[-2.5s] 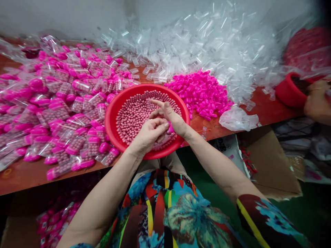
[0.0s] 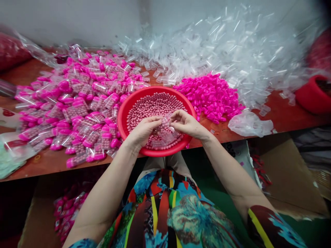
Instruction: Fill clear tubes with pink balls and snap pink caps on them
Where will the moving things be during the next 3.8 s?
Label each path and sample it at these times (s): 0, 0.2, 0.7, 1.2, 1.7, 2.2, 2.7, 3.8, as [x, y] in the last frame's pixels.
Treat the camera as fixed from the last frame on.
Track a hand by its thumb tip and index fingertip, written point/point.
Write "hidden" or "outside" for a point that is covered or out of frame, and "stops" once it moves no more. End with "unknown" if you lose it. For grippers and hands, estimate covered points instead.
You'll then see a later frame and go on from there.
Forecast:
clear plastic tube: [166, 124] [165, 125] [172, 121] [174, 119] [171, 120] [165, 124] [167, 125] [171, 131]
pink cap: hidden hidden hidden hidden [183, 110] [168, 115] [169, 116] [179, 133]
left hand: [167, 122]/[167, 122] [168, 123]/[169, 121] [169, 119]/[170, 119] [169, 119]/[170, 119] [171, 119]/[171, 116] [170, 119]/[169, 117] [171, 119]/[171, 118] [181, 128]/[179, 129]
right hand: [169, 125]/[171, 120] [168, 122]/[168, 121] [206, 104]/[203, 100] [196, 112]/[199, 114] [183, 112]/[183, 108] [172, 118]/[169, 113] [174, 120]/[168, 117] [171, 111]/[161, 107]

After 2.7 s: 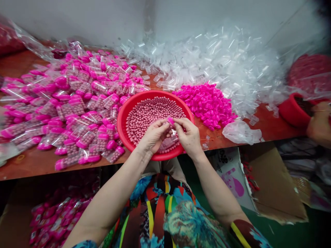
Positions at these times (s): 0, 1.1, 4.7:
pink cap: [171, 121] [179, 138] hidden
left hand: [174, 124]/[173, 123] [183, 133]/[180, 133] [156, 140]/[155, 140]
right hand: [176, 124]/[170, 121] [173, 116]/[163, 111] [194, 137]/[189, 136]

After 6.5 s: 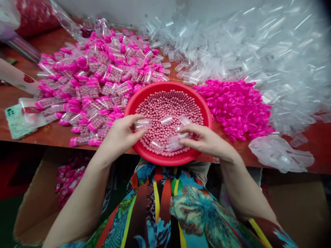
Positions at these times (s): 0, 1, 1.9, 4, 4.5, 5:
clear plastic tube: [142, 125] [170, 115] [185, 114] hidden hidden [177, 111]
left hand: [149, 130]/[148, 119] [168, 115]/[170, 116] [189, 117]/[185, 111] unknown
right hand: [180, 137]/[178, 129] [201, 123]/[194, 119] [203, 124]/[204, 114] [248, 122]/[247, 117] [262, 121]/[264, 119] [263, 107]/[253, 107]

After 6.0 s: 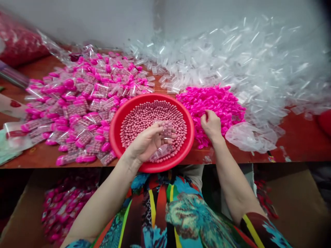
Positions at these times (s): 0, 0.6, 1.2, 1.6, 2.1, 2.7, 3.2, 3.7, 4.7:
clear plastic tube: [165, 130] [159, 132] [155, 132] [154, 132] [153, 134] [154, 135] [158, 137] hidden hidden
pink cap: [206, 116] [159, 124] [154, 123] [154, 124] [153, 126] [155, 126] [156, 128] hidden hidden
left hand: [166, 129]/[171, 124] [161, 133]/[164, 125] [160, 131]/[160, 129] [160, 131]/[161, 129] [159, 132]/[160, 127] [157, 129]/[159, 129] [162, 131]/[161, 131] [142, 105]/[140, 100] [159, 131]/[157, 123]
right hand: [204, 115]/[202, 112] [167, 129]/[164, 126] [163, 127]/[160, 124] [161, 129]/[158, 127] [162, 130]/[156, 127] [151, 146]/[154, 121] [155, 143]/[156, 122] [164, 128]/[165, 125] [160, 128]/[161, 125]

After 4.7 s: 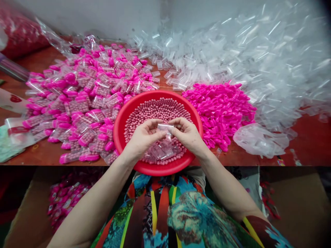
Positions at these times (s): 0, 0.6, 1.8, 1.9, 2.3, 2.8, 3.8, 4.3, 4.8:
clear plastic tube: [165, 129] [170, 119] [162, 137] [161, 137] [158, 141] [162, 138] [159, 144] [165, 152] [166, 146]
pink cap: hidden hidden [166, 128] [166, 127] [164, 133] [172, 123] [159, 134] [171, 146] [172, 139]
left hand: [167, 133]/[164, 123] [167, 122]/[168, 124] [161, 132]/[164, 136] [159, 132]/[163, 135] [159, 134]/[159, 138] [160, 135]/[164, 132] [161, 136]/[163, 135] [171, 145]/[173, 146] [170, 139]/[173, 141]
right hand: [168, 129]/[168, 125] [198, 124]/[191, 120] [170, 128]/[165, 125] [169, 129]/[164, 125] [166, 135]/[162, 133] [175, 123]/[170, 120] [165, 138]/[158, 136] [165, 117]/[145, 120] [171, 109]/[155, 107]

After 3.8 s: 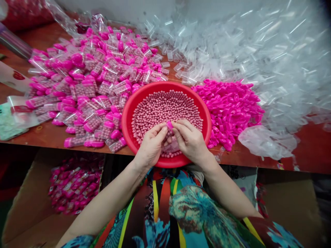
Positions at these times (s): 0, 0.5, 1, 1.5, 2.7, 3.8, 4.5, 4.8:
clear plastic tube: [169, 135] [175, 143] [176, 138] hidden hidden hidden hidden hidden
pink cap: [170, 125] [182, 138] [183, 131] hidden hidden hidden hidden hidden
clear plastic tube: hidden hidden hidden [177, 132] hidden [179, 123] [171, 128] [169, 127]
pink cap: hidden hidden hidden hidden hidden [183, 114] [177, 119] [183, 117]
left hand: [173, 128]/[174, 127] [183, 137]/[183, 139] [182, 131]/[183, 134] [170, 108]/[174, 106] unknown
right hand: [176, 130]/[168, 127] [180, 108]/[156, 110] [187, 99]/[167, 98] [178, 135]/[175, 128] [239, 118]/[237, 113] [190, 118]/[185, 114] [182, 124]/[174, 114] [184, 121]/[176, 113]

